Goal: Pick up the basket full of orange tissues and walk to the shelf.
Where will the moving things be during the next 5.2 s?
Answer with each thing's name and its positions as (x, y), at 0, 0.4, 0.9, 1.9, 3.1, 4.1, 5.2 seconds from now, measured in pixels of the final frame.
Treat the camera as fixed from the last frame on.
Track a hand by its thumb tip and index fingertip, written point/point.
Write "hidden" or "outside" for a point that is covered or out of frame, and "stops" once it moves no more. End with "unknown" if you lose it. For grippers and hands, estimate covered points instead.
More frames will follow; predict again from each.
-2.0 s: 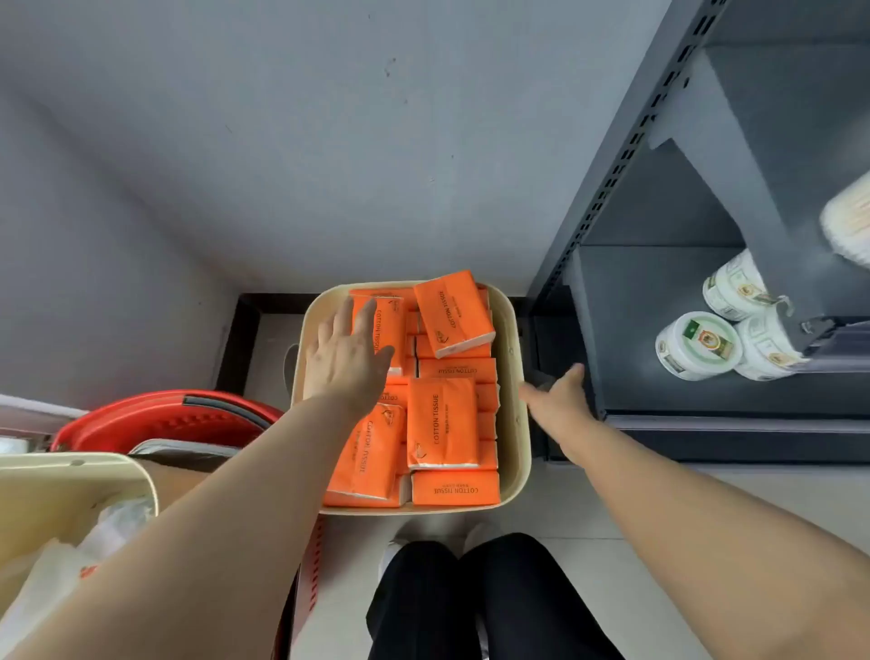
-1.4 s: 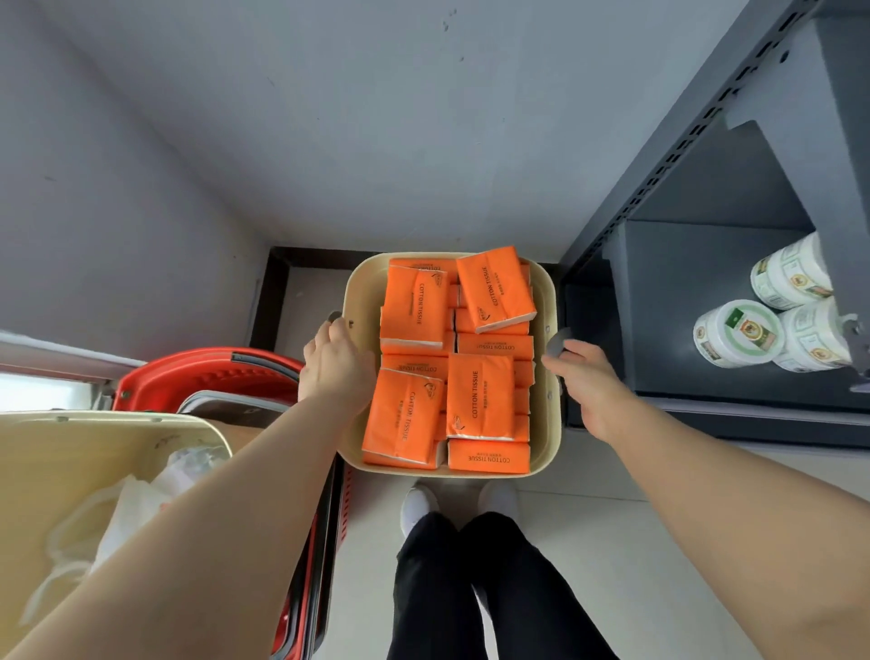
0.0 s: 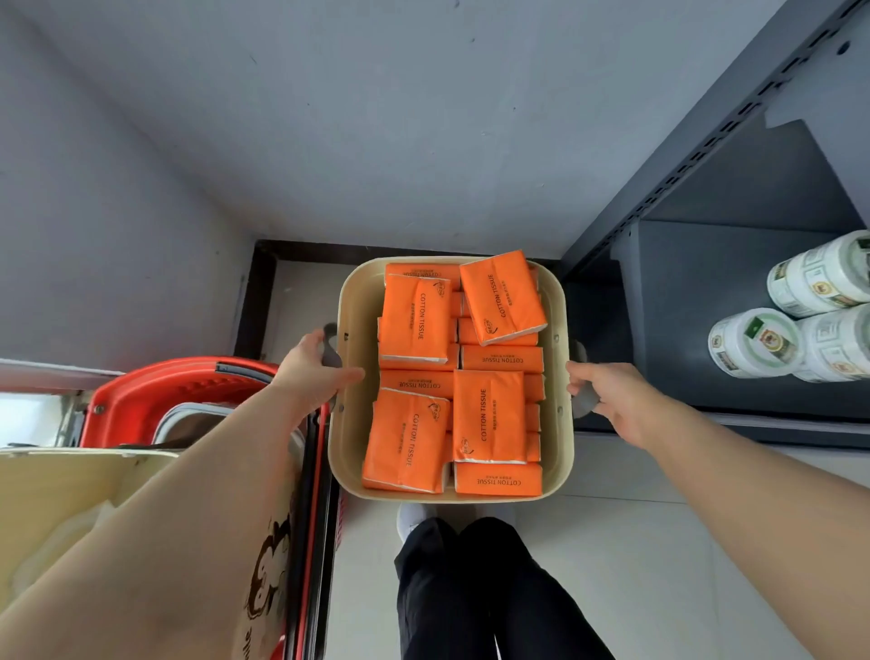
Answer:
beige plastic basket: (451, 380) (456, 382) (492, 469) outside outside hidden hidden
left hand: (368, 373)/(326, 333) (374, 361)/(338, 348) (373, 432)/(329, 403) outside outside unknown
right hand: (556, 372)/(564, 382) (556, 379)/(570, 367) (641, 490)/(627, 440) outside unknown

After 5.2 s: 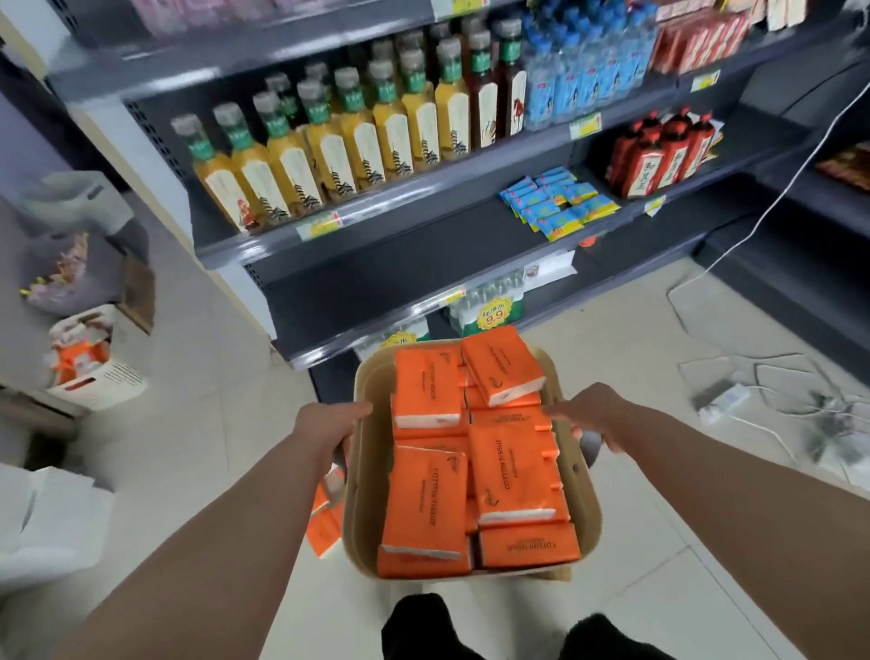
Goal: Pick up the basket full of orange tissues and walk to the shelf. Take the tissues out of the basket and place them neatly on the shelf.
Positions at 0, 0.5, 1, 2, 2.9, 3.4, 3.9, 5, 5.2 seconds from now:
beige plastic basket: (470, 459) (535, 379) (572, 334) (563, 263) (547, 319) (543, 336) (534, 353) (535, 363) (535, 363)
orange tissue pack: (428, 386) (428, 386) (428, 386) (428, 386) (428, 386) (428, 386) (428, 386) (428, 386) (509, 333)
orange tissue pack: (503, 363) (503, 363) (503, 363) (503, 363) (503, 363) (503, 363) (503, 363) (503, 363) (527, 316)
left hand: (375, 409)/(362, 421) (454, 330)/(441, 338) (487, 310)/(481, 318) (498, 238)/(494, 237) (502, 308)/(492, 313) (500, 326)/(489, 327) (491, 347)/(485, 349) (509, 331)/(508, 331) (508, 332)/(504, 332)
right hand: (539, 412)/(563, 419) (594, 328)/(609, 337) (615, 269)/(634, 276) (591, 213)/(610, 217) (567, 270)/(574, 277) (572, 292)/(579, 295) (548, 308)/(557, 316) (549, 312)/(543, 310) (538, 316)/(534, 306)

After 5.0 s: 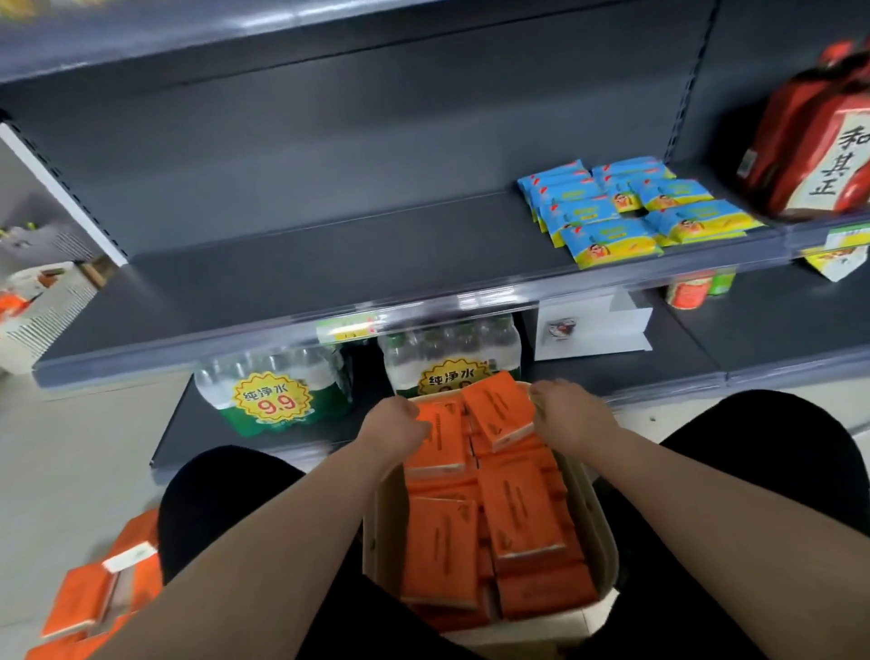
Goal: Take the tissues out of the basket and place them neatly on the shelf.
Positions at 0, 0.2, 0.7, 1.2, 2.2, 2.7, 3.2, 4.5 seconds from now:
orange tissue pack: (439, 437) (438, 434) (434, 440) (429, 429) (434, 364) (419, 232) (465, 192) (468, 159)
orange tissue pack: (499, 408) (499, 408) (486, 415) (500, 407) (502, 354) (493, 231) (491, 224) (465, 186)
left hand: (423, 427)/(424, 427) (434, 428)/(433, 424) (449, 443)/(426, 432) (426, 428)/(431, 428) (425, 377)/(417, 341) (398, 224)/(394, 207) (440, 180)/(454, 165) (418, 172)/(423, 154)
right hand: (534, 412)/(528, 403) (517, 412)/(523, 389) (495, 431)/(515, 404) (504, 413)/(504, 375) (516, 369)/(530, 351) (529, 227)/(510, 193) (519, 214)/(489, 176) (485, 180)/(472, 146)

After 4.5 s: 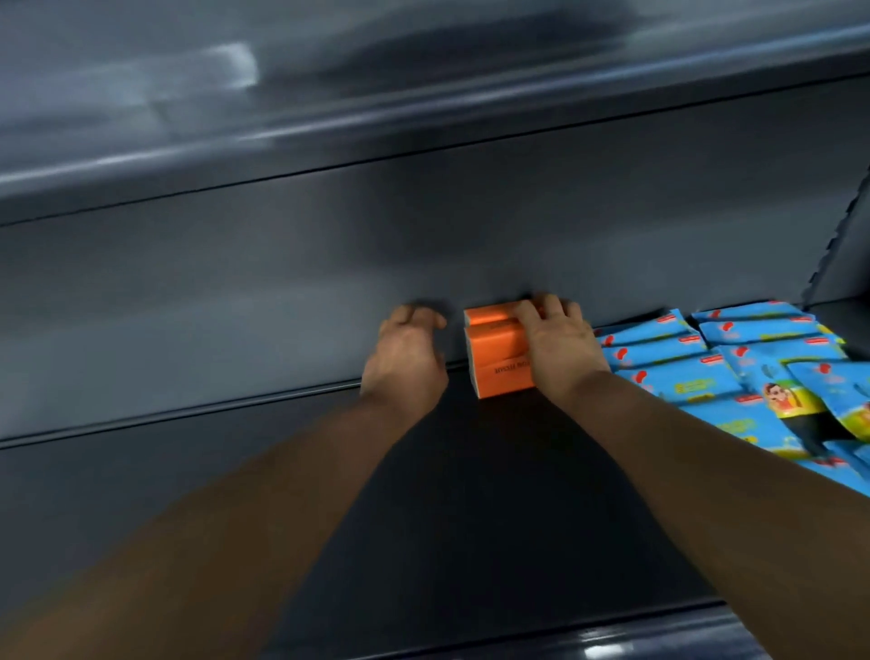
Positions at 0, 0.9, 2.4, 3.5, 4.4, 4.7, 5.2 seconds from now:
orange tissue pack: (503, 358) (517, 341) stops
left hand: (429, 347)/(438, 316) outside outside outside outside outside outside
right hand: (537, 354)/(514, 299) outside outside outside outside outside outside

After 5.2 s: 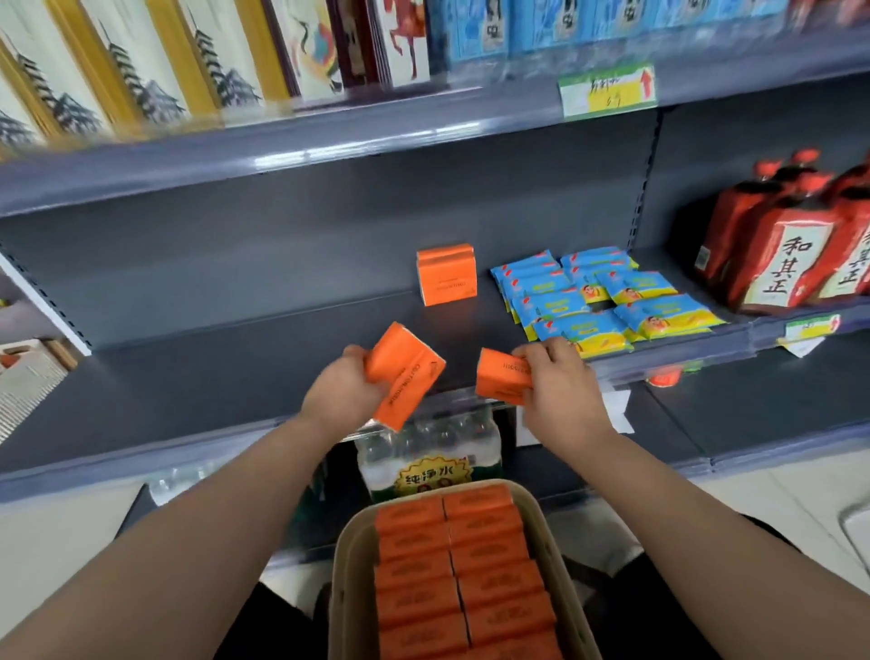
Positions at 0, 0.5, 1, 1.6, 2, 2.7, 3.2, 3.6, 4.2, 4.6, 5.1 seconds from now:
orange tissue pack: (404, 374) (440, 309) (456, 285) (440, 274) (440, 271) (452, 268) stops
orange tissue pack: (503, 377) (477, 326) (468, 311) (446, 300) (448, 298) (458, 288) stops
orange tissue pack: (417, 601) (417, 601) (417, 601) (417, 601) (417, 601) (417, 601) (417, 601) (418, 596) (427, 595) (432, 599) (409, 547)
orange tissue pack: (500, 585) (500, 585) (500, 585) (500, 585) (500, 585) (500, 585) (500, 585) (475, 590) (476, 555) (473, 552) (489, 509)
left hand: (382, 379)/(370, 364) (425, 299)/(426, 281) (442, 284)/(433, 258) (435, 278)/(435, 269) (427, 277)/(422, 258) (419, 531)/(429, 496) (400, 579)/(405, 546) (398, 582)/(401, 547) (407, 593)/(412, 582) (411, 595)/(413, 585) (389, 547)/(396, 515)
right hand: (531, 391)/(516, 352) (505, 316)/(477, 288) (491, 300)/(468, 276) (463, 293)/(448, 256) (469, 291)/(455, 252) (491, 524)/(471, 494) (497, 577)/(486, 566) (493, 579)/(486, 569) (498, 569)/(490, 534) (499, 550)/(482, 505) (521, 529)/(502, 485)

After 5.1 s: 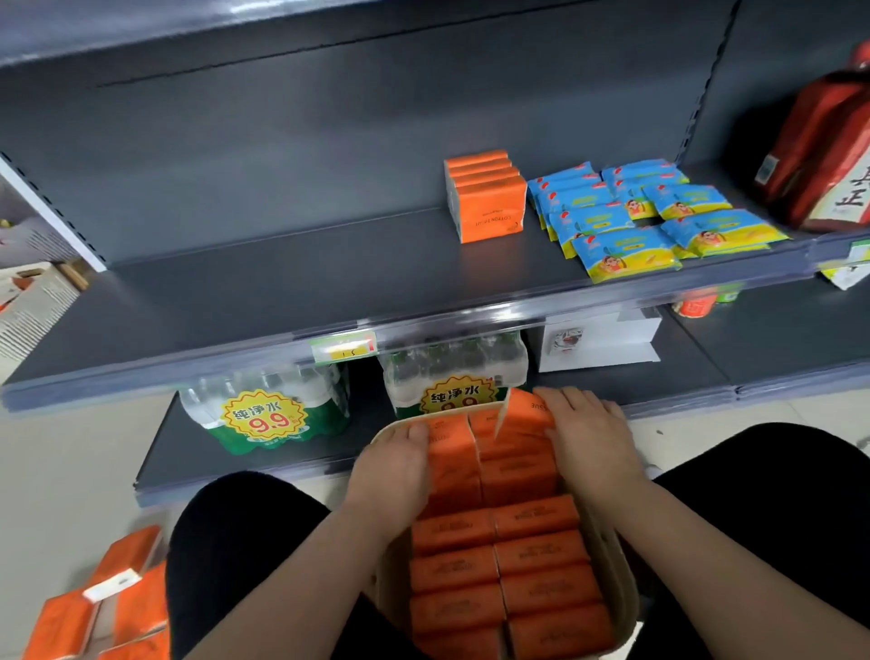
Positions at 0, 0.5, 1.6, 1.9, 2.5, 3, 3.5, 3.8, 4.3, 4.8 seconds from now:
orange tissue pack: (446, 450) (476, 247) (494, 198) stops
orange tissue pack: (525, 419) (559, 264) (493, 245) (492, 252) (507, 234) stops
orange tissue pack: (453, 531) (453, 531) (453, 531) (453, 531) (453, 531) (453, 531) (465, 519) (466, 478) (499, 287) (527, 235)
orange tissue pack: (536, 517) (536, 517) (536, 517) (536, 517) (536, 517) (536, 517) (526, 476) (529, 440) (564, 325) (578, 287)
left hand: (424, 452)/(429, 425) (446, 241)/(454, 216) (442, 191)/(436, 174) (445, 198)/(445, 180) (446, 435)/(454, 413) (445, 506)/(446, 483) (443, 514)/(449, 504) (442, 494)/(440, 468) (467, 294)/(463, 263) (500, 236)/(502, 211)
right hand: (555, 440)/(536, 398) (599, 262)/(577, 215) (515, 220)/(491, 188) (511, 224)/(492, 184) (522, 438)/(500, 403) (530, 503)/(516, 497) (543, 475)/(539, 448) (548, 445)/(543, 410) (592, 322)/(584, 282) (609, 281)/(592, 237)

